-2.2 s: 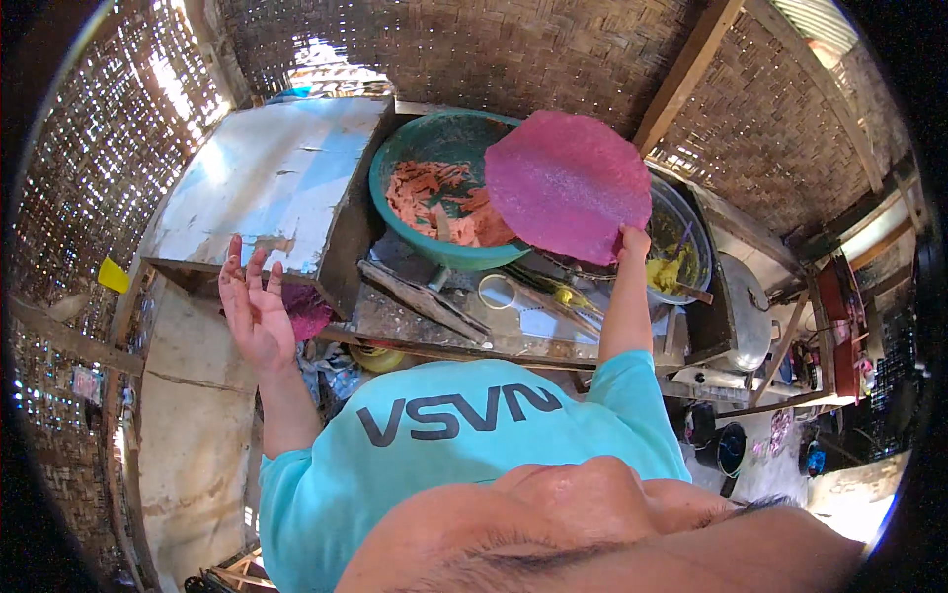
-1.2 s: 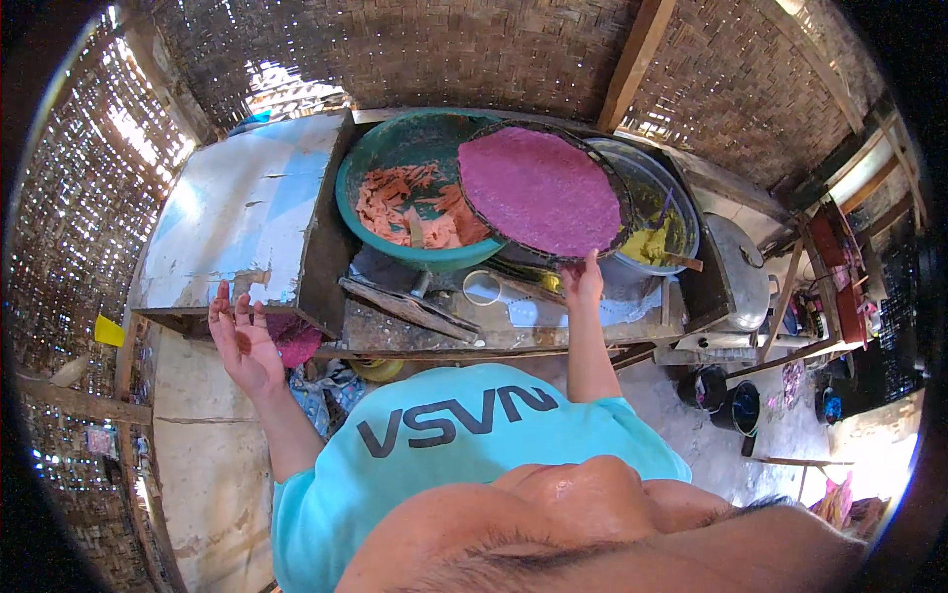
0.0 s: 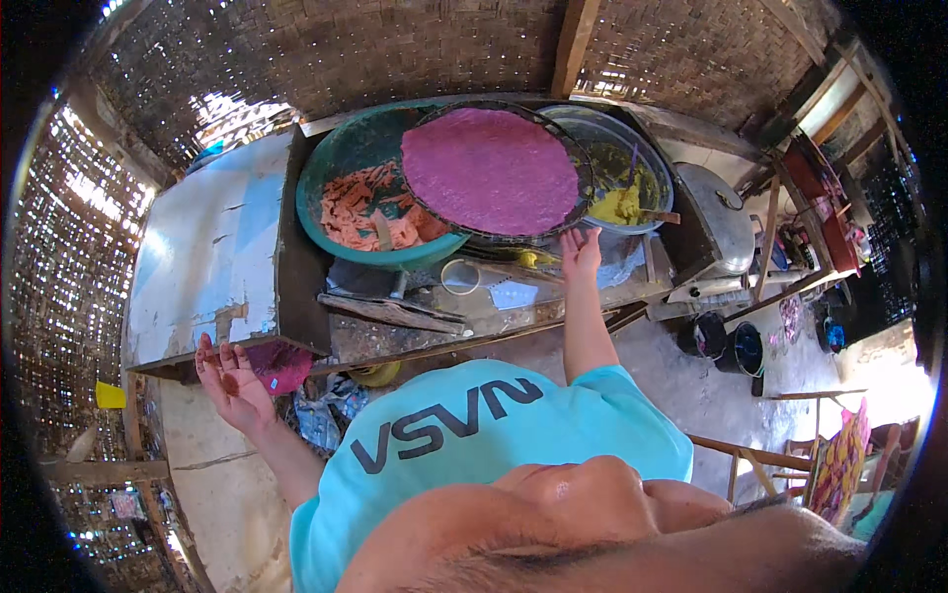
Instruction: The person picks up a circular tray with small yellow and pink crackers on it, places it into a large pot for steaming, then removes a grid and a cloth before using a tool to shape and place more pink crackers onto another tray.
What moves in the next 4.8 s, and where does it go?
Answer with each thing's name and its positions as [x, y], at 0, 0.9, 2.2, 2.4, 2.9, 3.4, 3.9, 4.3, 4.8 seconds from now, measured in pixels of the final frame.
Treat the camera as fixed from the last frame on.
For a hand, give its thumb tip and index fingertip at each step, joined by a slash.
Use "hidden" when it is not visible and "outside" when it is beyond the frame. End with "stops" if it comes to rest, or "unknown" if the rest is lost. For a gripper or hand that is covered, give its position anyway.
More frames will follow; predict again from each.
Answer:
small pale ring mold: [461, 276] [461, 276] [461, 276] [461, 276] [460, 288] [511, 200] [526, 219] [532, 204] [533, 203]
wooden press handle with metal cylinder: [394, 307] [394, 307] [394, 307] [394, 307] [394, 307] [394, 307] [399, 310] [409, 319] [383, 310]
wooden plunger with long handle: [390, 316] [390, 316] [390, 316] [390, 316] [390, 316] [390, 316] [400, 321] [411, 331] [386, 329]
left hand: [205, 373]/[199, 350] [341, 246]/[363, 250] [306, 297]/[326, 292] [301, 315]/[318, 308] [290, 335]/[304, 328] [382, 330]/[374, 287] [388, 331]/[383, 299] [402, 345]/[391, 313] [369, 342]/[363, 301]
right hand: [598, 228]/[587, 230] [619, 234]/[611, 237] [557, 268]/[554, 269] [502, 294]/[502, 281] [478, 303]/[472, 297] [528, 223]/[525, 217] [532, 256]/[537, 218] [531, 244]/[536, 208] [465, 329]/[439, 280]

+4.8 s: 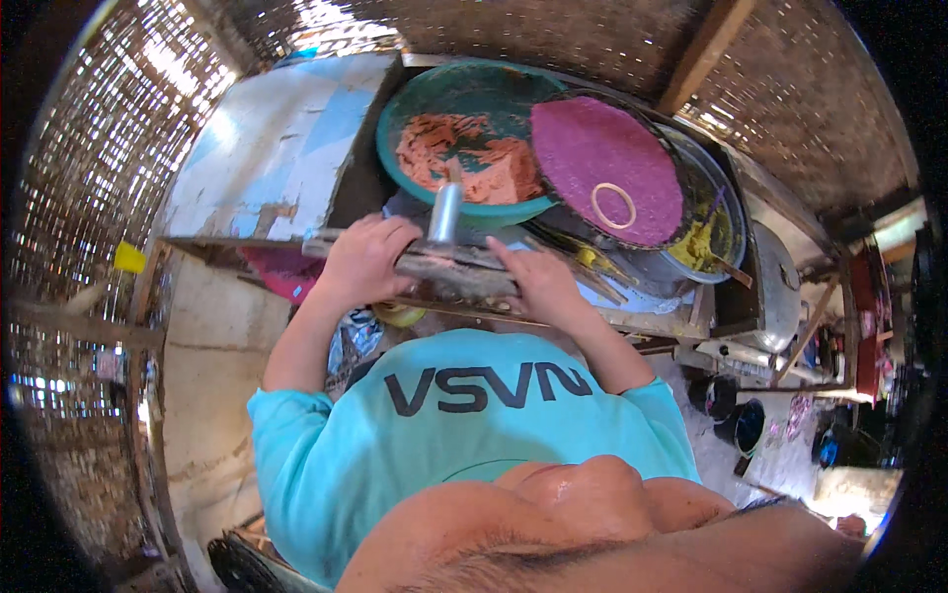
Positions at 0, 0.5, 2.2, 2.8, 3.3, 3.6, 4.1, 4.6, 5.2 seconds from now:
wooden press handle with metal cylinder: [438, 255] [484, 118] [210, 142] [224, 128] [222, 123] [226, 124] [228, 129] [226, 132] [184, 157]
wooden plunger with long handle: [436, 274] [505, 96] [298, 83] [297, 93] [297, 95] [293, 103] [293, 112] [291, 113] [282, 158]
flat wooden spatula: [452, 173] [452, 173] [452, 173] [464, 145] [452, 187] [459, 184] [451, 180] [461, 181] [484, 174]
left hand: [409, 281]/[417, 239] [489, 124]/[474, 83] [230, 119]/[248, 102] [230, 133]/[248, 118] [221, 137]/[241, 118] [220, 137]/[241, 120] [220, 140]/[244, 124] [222, 140]/[248, 121] [208, 158]/[211, 142]
right hand: [506, 301]/[500, 244] [546, 187]/[530, 198] [428, 151]/[435, 131] [478, 151]/[486, 151] [462, 200]/[472, 200] [470, 200]/[471, 199] [469, 196]/[475, 195] [484, 192]/[487, 194] [517, 187]/[527, 203]

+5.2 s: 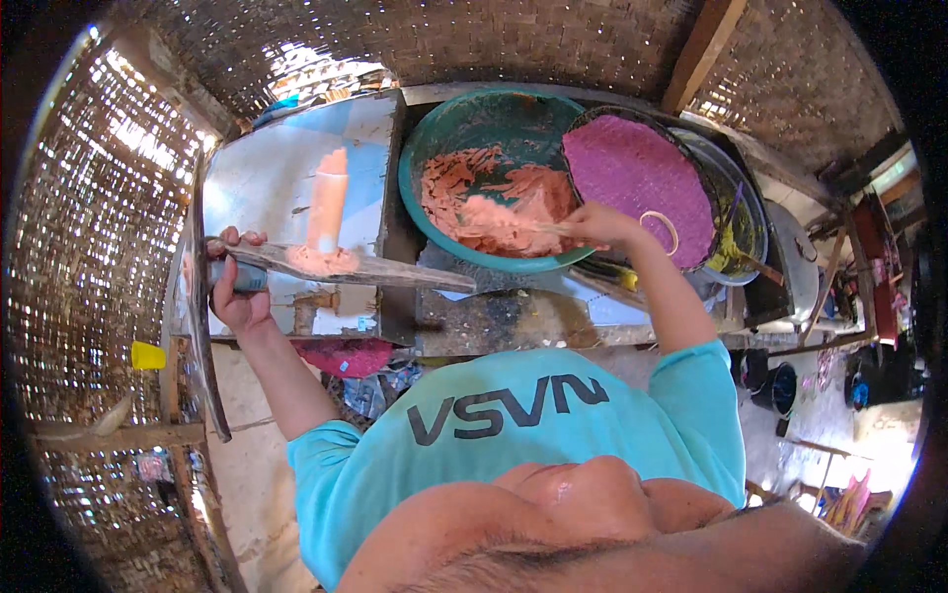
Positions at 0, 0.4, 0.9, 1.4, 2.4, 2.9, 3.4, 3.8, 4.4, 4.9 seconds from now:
wooden press handle with metal cylinder: [200, 282] [475, 246] [538, 213] [516, 197] [479, 162] [495, 101] [484, 97] [446, 104] [213, 256] [511, 219]
wooden plunger with long handle: [323, 261] [490, 276] [515, 273] [499, 265] [512, 247] [550, 173] [543, 204] [513, 192] [407, 239] [686, 222]
flat wooden spatula: [530, 225] [592, 211] [673, 219] [636, 187] [648, 167] [647, 144] [581, 174] [538, 155] [570, 206] [587, 235]
left hand: [224, 266]/[222, 246] [483, 235]/[476, 206] [543, 217]/[537, 183] [522, 203]/[508, 160] [506, 174]/[498, 141] [486, 83]/[491, 61] [477, 94]/[488, 81] [401, 97]/[428, 88] [255, 246]/[248, 212] [544, 229]/[541, 150]
right hand: [563, 232]/[574, 245] [653, 233]/[630, 230] [637, 228]/[609, 207] [707, 203]/[701, 179] [732, 187]/[736, 173] [677, 180]/[684, 164] [633, 186]/[643, 168] [588, 174]/[590, 155] [514, 219]/[493, 207] [738, 240]/[640, 180]

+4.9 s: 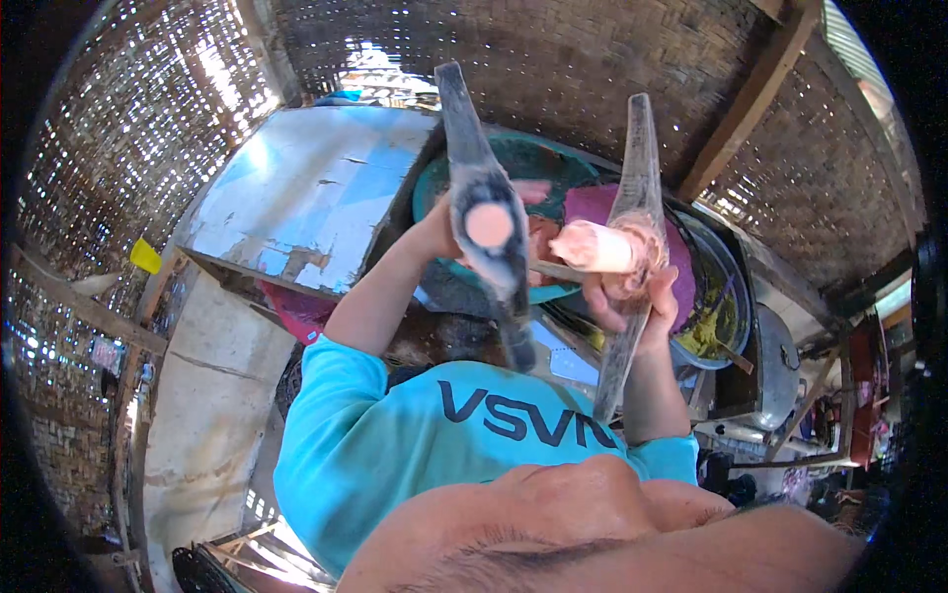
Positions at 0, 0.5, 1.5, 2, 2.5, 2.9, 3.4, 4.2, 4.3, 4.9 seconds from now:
small pale ring mold: [630, 297] [630, 297] [630, 297] [630, 297] [630, 297] [630, 297] [630, 297] [630, 297] [627, 299] [626, 277]
wooden press handle with metal cylinder: [487, 222] [570, 255] [663, 313] [671, 284] [652, 287] [654, 271] [645, 287] [569, 292] [542, 271] [514, 229]
wooden plunger with long handle: [634, 252] [638, 256] [722, 290] [708, 271] [680, 271] [679, 258] [668, 274] [540, 225] [510, 215] [479, 193]
left hand: [512, 237]/[528, 175] [574, 293]/[586, 256] [675, 202]/[737, 156] [638, 154]/[671, 173] [602, 161]/[632, 178] [605, 153]/[630, 175] [597, 164]/[619, 186] [565, 200]/[565, 183] [537, 193]/[537, 173] [524, 210]/[522, 187]
right hand: [676, 267]/[605, 215] [597, 346]/[652, 276] [733, 347]/[648, 347] [736, 299]/[687, 324] [705, 304]/[676, 319] [698, 299]/[689, 311] [686, 316]/[678, 331] [649, 292]/[650, 294] [645, 295]/[648, 299] [644, 273]/[647, 276]

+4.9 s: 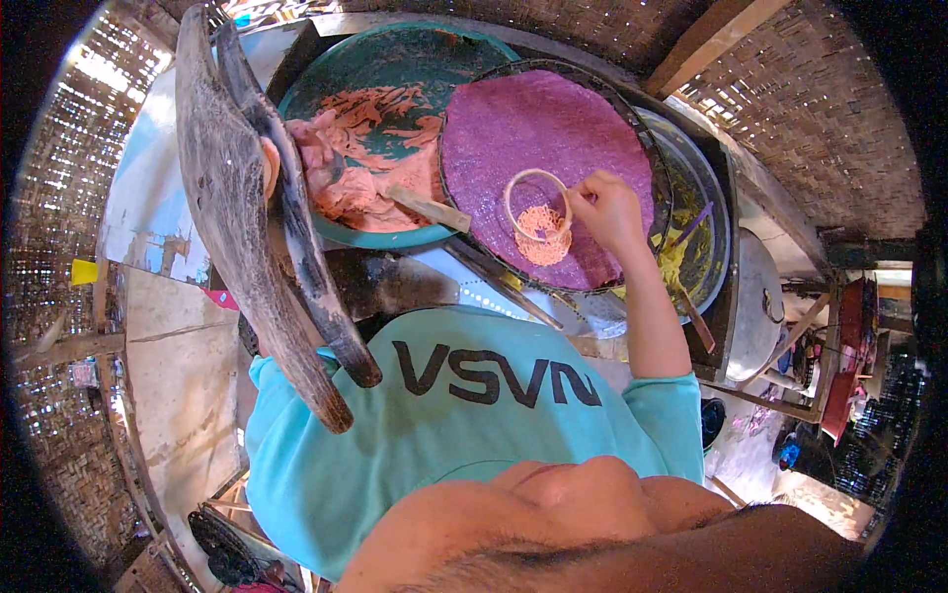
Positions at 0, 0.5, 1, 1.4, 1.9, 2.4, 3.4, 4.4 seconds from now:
small pale ring mold: [538, 206] [561, 218] [553, 226] [547, 234] [545, 218] [506, 180] stops
wooden press handle with metal cylinder: [293, 208] [266, 210] [292, 206] [294, 208] [289, 212] [297, 206] [552, 167] [551, 161]
wooden plunger with long handle: [225, 185] [198, 195] [224, 186] [226, 189] [224, 191] [235, 191] [588, 141] [576, 143]
left hand: [304, 174]/[301, 138] [253, 180]/[286, 141] [281, 149]/[315, 120] [289, 148]/[317, 119] [298, 149]/[318, 119] [311, 148]/[324, 118] outside [433, 19]/[489, 21]
right hand: [572, 196]/[580, 199] [589, 217]/[593, 219] [579, 227]/[582, 227] [578, 225]/[583, 223] [576, 209]/[582, 207] [540, 171]/[547, 172] [632, 182]/[598, 214] [617, 185]/[616, 200]

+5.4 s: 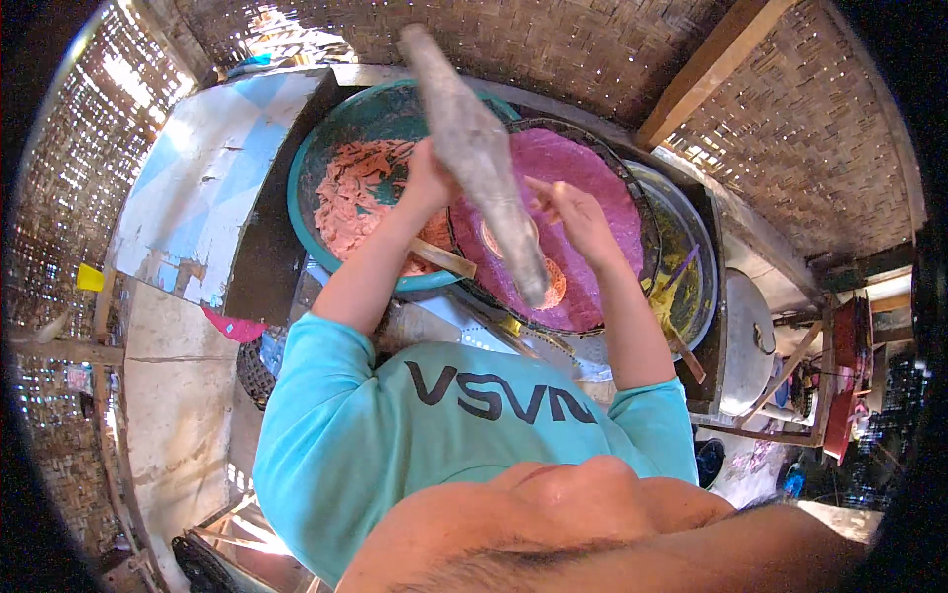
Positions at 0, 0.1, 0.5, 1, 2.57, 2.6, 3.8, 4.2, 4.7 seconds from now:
small pale ring mold: [508, 237] [508, 237] [510, 237] [514, 214] [499, 183] stops
wooden press handle with metal cylinder: [477, 185] [444, 201] [313, 245] [295, 260] [350, 192] [328, 187] [136, 210] stops
wooden plunger with long handle: [471, 148] [423, 171] [272, 223] [249, 229] [653, 320] [682, 326] [196, 218] [190, 230] [192, 230]
flat wooden spatula: [441, 258] [441, 258] [441, 258] [441, 258] [441, 258] [441, 258] [420, 246] [447, 225] [439, 256]
left hand: [478, 159]/[478, 130] [438, 163]/[438, 140] [293, 196]/[302, 189] [260, 207]/[281, 200] [367, 236]/[356, 204] [349, 224]/[340, 187] [138, 219]/[154, 198] [135, 230]/[155, 208] [140, 230]/[160, 209]
right hand: [545, 194]/[534, 195] [545, 210]/[545, 212] [537, 228]/[546, 232] [544, 204]/[553, 208] [622, 250]/[673, 144] [690, 244]/[741, 159] [447, 252]/[453, 245] [466, 240]/[473, 242] [437, 265]/[442, 266]

